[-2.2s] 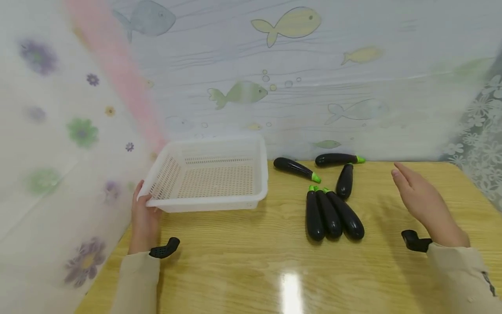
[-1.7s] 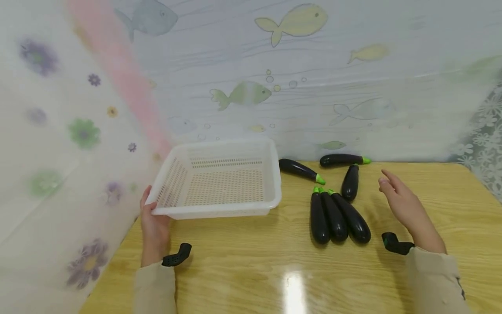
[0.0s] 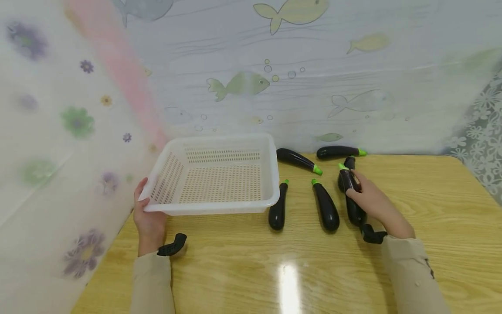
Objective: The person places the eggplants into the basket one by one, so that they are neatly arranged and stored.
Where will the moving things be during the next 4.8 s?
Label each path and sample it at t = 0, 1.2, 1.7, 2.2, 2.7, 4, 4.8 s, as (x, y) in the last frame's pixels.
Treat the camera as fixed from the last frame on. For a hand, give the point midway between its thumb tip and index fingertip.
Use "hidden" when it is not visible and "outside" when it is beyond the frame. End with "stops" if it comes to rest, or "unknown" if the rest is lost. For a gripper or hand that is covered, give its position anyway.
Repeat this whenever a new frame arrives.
dark purple eggplant: (352, 195) (313, 172) (299, 162) (276, 164) (263, 176) (261, 187) (258, 190)
right hand: (347, 178) (317, 150) (302, 146) (278, 151) (257, 163) (254, 181) (254, 177)

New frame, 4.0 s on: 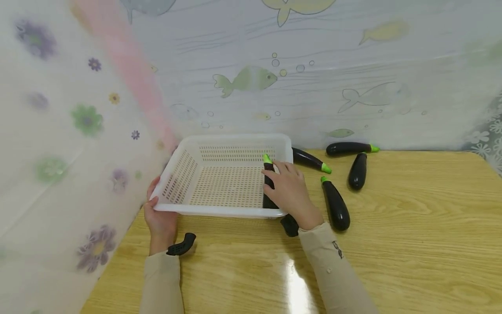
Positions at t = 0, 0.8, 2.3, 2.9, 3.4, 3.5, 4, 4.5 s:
dark purple eggplant: (294, 214) (294, 214) (294, 214) (293, 210) (294, 208) (295, 205) (302, 194) (307, 183)
right hand: (262, 178) (262, 174) (286, 167) (282, 184) (286, 177) (287, 175) (298, 167) (306, 159)

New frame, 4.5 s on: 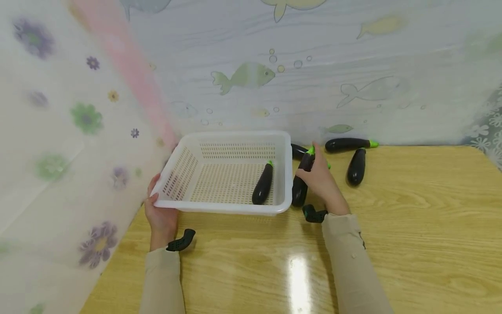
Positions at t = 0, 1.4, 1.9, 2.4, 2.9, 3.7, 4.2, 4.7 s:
dark purple eggplant: (303, 179) (319, 150) (308, 147) (289, 155) (260, 167) (251, 183) stops
right hand: (305, 155) (334, 133) (325, 130) (299, 135) (267, 148) (246, 164) stops

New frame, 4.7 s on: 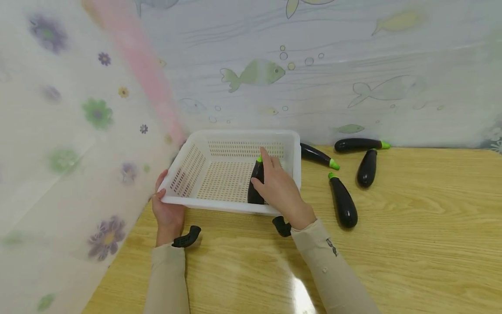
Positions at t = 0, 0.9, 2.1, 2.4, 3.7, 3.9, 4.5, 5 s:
dark purple eggplant: (256, 182) (242, 179) stops
dark purple eggplant: (344, 202) (344, 202) (344, 202) (344, 202) (344, 202) (343, 196) (341, 192) (342, 182)
right hand: (255, 163) (252, 167) (276, 157) (290, 155) (331, 168) (330, 172) (329, 171) (332, 155)

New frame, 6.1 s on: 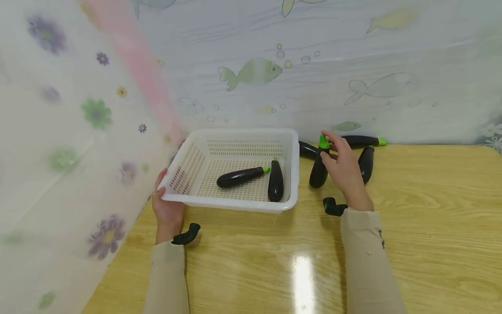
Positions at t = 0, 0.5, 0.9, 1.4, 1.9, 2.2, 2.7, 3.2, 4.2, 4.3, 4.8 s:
dark purple eggplant: (320, 164) (319, 164) (319, 163) (316, 167) (315, 160) (316, 153) (309, 146) (296, 147) (268, 166) (267, 167) (264, 171)
right hand: (319, 142) (316, 147) (317, 148) (316, 151) (321, 141) (322, 133) (307, 135) (291, 137) (257, 161) (255, 164) (253, 169)

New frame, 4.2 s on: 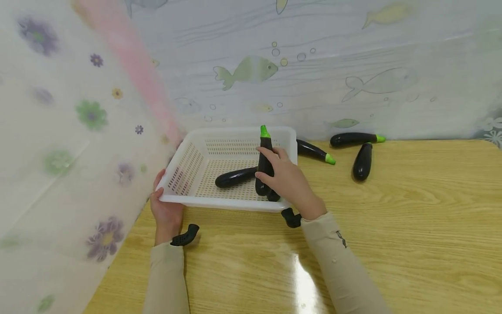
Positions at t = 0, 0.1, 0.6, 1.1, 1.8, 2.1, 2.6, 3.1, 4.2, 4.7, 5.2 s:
dark purple eggplant: (265, 165) (264, 166) (262, 171) (261, 174) (258, 182) stops
right hand: (254, 161) (253, 163) (251, 169) (251, 172) (252, 173) (254, 169) (273, 153) (297, 146) (350, 156) (348, 160) (347, 163)

